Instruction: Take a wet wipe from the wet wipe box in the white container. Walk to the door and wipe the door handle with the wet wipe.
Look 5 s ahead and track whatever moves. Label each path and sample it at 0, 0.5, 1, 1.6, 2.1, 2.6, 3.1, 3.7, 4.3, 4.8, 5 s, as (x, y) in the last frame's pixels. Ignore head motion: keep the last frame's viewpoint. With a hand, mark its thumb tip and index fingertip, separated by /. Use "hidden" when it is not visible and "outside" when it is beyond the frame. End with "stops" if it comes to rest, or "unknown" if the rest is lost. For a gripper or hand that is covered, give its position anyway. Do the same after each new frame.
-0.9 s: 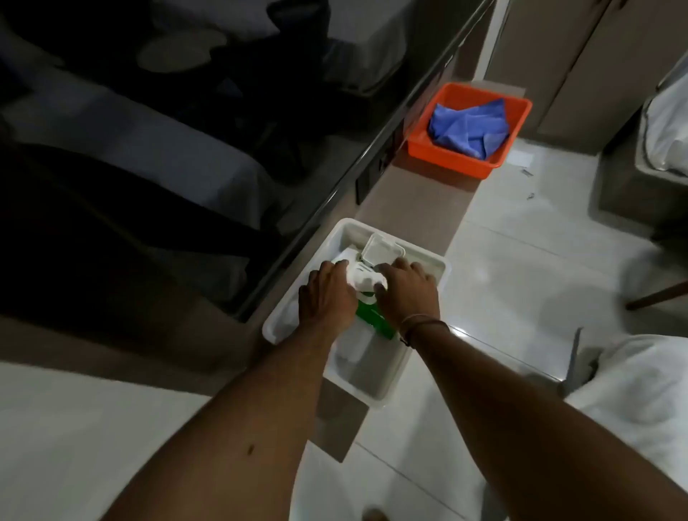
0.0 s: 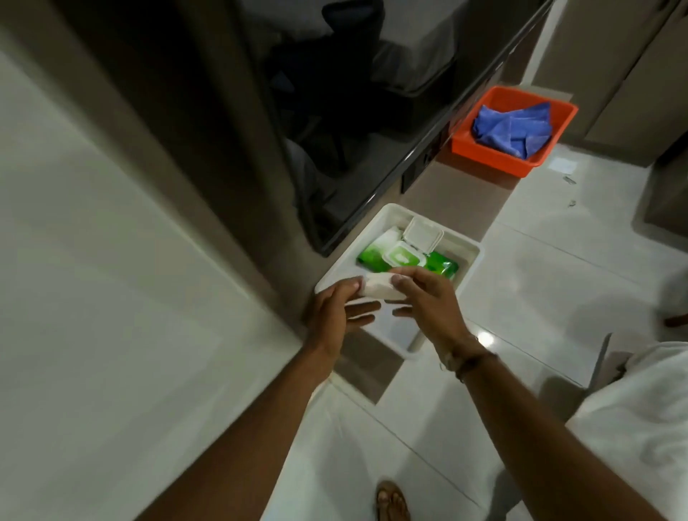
white wet wipe: (380, 286) outside hidden hidden hidden hidden hidden hidden hidden hidden hidden
left hand: (351, 295)/(363, 290) outside unknown
right hand: (393, 286)/(383, 286) outside unknown

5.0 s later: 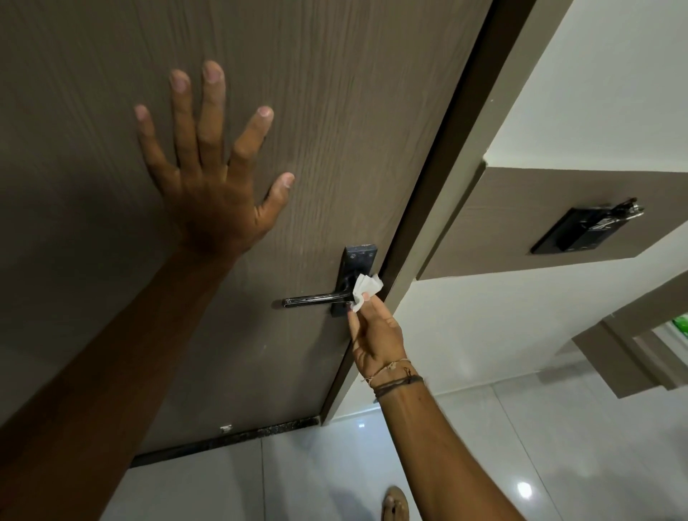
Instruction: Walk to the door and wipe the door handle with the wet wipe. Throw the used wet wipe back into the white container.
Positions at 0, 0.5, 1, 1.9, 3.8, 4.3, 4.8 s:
white wet wipe: (365, 290) (340, 288) (342, 299) (281, 309) (386, 323) (573, 414) outside
left hand: (279, 162)/(242, 98) (282, 168)/(244, 100) (284, 168)/(246, 102) (282, 174)/(246, 102) (308, 191)/(285, 137) (560, 419)/(572, 395) (681, 415)/outside
right hand: (361, 300)/(361, 292) (360, 312)/(351, 283) (364, 303)/(333, 274) (311, 321)/(300, 297) (398, 313)/(385, 311) (590, 404)/(583, 400) outside

